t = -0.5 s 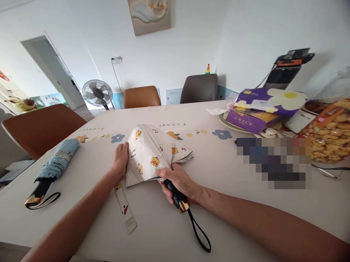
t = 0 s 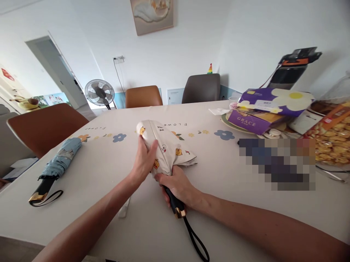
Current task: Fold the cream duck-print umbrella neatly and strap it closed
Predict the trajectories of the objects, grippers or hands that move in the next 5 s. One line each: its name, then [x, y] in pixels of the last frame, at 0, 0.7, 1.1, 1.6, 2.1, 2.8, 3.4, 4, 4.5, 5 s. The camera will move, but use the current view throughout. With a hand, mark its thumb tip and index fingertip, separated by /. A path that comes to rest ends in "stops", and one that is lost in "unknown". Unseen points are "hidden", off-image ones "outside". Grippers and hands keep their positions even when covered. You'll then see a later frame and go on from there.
cream duck-print umbrella: [160, 158] [165, 148] [166, 149] [169, 153] [166, 144] [170, 153] [164, 152] [161, 150] stops
right hand: [157, 178]/[163, 181] [159, 166]/[161, 170] [160, 167]/[158, 172] [161, 162]/[162, 173] [160, 164]/[162, 171] [159, 165]/[160, 173] [160, 165]/[162, 170] [166, 153]/[166, 169] [160, 159]/[162, 167] [162, 160]/[168, 164]

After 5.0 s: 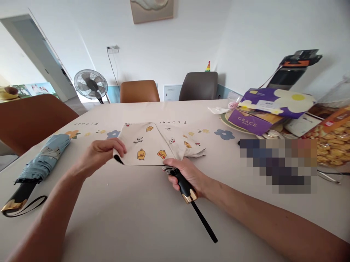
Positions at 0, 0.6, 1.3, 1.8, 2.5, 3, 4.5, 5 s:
cream duck-print umbrella: [163, 150] [164, 156] [171, 153] [166, 154] [165, 154] [166, 157] [166, 153] [164, 155]
left hand: [119, 153]/[123, 159] [150, 141]/[147, 128] [169, 137]/[170, 140] [161, 136]/[168, 137] [161, 135]/[162, 139] [147, 133]/[138, 128] [146, 139]/[146, 138] [142, 140]/[145, 137]
right hand: [164, 161]/[169, 166] [162, 169]/[169, 171] [167, 167]/[172, 172] [160, 173]/[166, 179] [161, 167]/[165, 172] [162, 166]/[165, 175] [171, 161]/[175, 174] [164, 167]/[167, 174]

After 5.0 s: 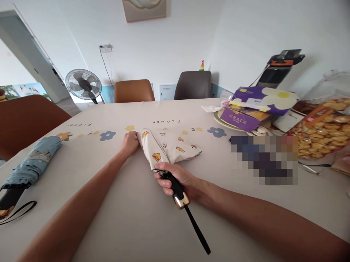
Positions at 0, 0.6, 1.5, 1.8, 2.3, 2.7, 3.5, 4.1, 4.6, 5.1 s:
left hand: [136, 140]/[139, 137] [162, 130]/[157, 130] [146, 125]/[146, 123] [147, 119]/[146, 110] [141, 119]/[142, 114] [136, 108]/[138, 111] [127, 120]/[131, 113] [114, 145]/[113, 146] [129, 157]/[127, 161] [116, 160]/[113, 158]
right hand: [156, 166]/[160, 173] [155, 165]/[157, 171] [154, 167]/[158, 176] [154, 168]/[158, 174] [153, 169]/[158, 175] [154, 168]/[158, 174] [152, 169]/[157, 174] [163, 152]/[158, 173] [163, 151]/[159, 172] [154, 171]/[161, 176]

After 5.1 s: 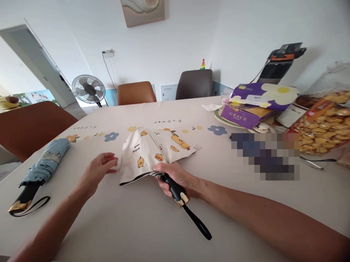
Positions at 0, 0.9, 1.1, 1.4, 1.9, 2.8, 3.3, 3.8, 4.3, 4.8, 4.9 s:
cream duck-print umbrella: [153, 155] [157, 156] [154, 156] [154, 158] [156, 156] [159, 162] [157, 158] [155, 156] [152, 155] [155, 153] [155, 153]
left hand: [119, 159]/[117, 157] [139, 129]/[157, 134] [136, 130]/[154, 133] [135, 130]/[154, 133] [140, 137]/[137, 136] [181, 140]/[184, 143] [146, 125]/[146, 123] [125, 153]/[125, 150] [115, 154]/[113, 152] [121, 163]/[130, 164] [122, 162]/[131, 160]
right hand: [154, 168]/[161, 172] [152, 176]/[158, 178] [148, 178]/[153, 182] [147, 180]/[152, 182] [151, 165]/[156, 175] [151, 175]/[152, 178] [153, 174]/[154, 180] [154, 172]/[158, 176] [157, 155]/[159, 169] [156, 167]/[163, 173] [155, 168]/[164, 173]

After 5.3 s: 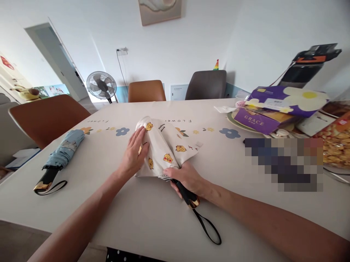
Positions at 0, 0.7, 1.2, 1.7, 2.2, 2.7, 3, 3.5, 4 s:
cream duck-print umbrella: [164, 155] [169, 154] [165, 155] [162, 156] [170, 155] [171, 155] [170, 157] [171, 153] [172, 155]
left hand: [145, 144]/[145, 130] [165, 143]/[162, 146] [159, 138]/[164, 138] [155, 139]/[160, 139] [151, 137]/[153, 139] [152, 139]/[148, 129] [184, 138]/[188, 134] [188, 139]/[191, 141] [179, 125]/[181, 122]
right hand: [165, 170]/[172, 175] [167, 169]/[172, 174] [164, 175]/[168, 174] [162, 176]/[162, 171] [165, 169]/[168, 171] [167, 163]/[174, 170] [166, 163]/[171, 169] [169, 161]/[170, 164] [166, 163]/[171, 168]

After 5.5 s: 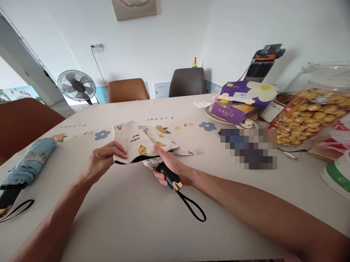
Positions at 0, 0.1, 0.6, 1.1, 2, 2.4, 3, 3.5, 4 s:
cream duck-print umbrella: [148, 149] [147, 149] [147, 151] [141, 157] [148, 153] [146, 154] [135, 156] [134, 150] [141, 149]
right hand: [154, 144]/[154, 164] [153, 147]/[154, 165] [150, 161]/[160, 169] [145, 173]/[153, 176] [146, 167]/[152, 173] [145, 172]/[151, 176] [133, 172]/[135, 167] [128, 162]/[133, 162] [140, 155]/[142, 164]

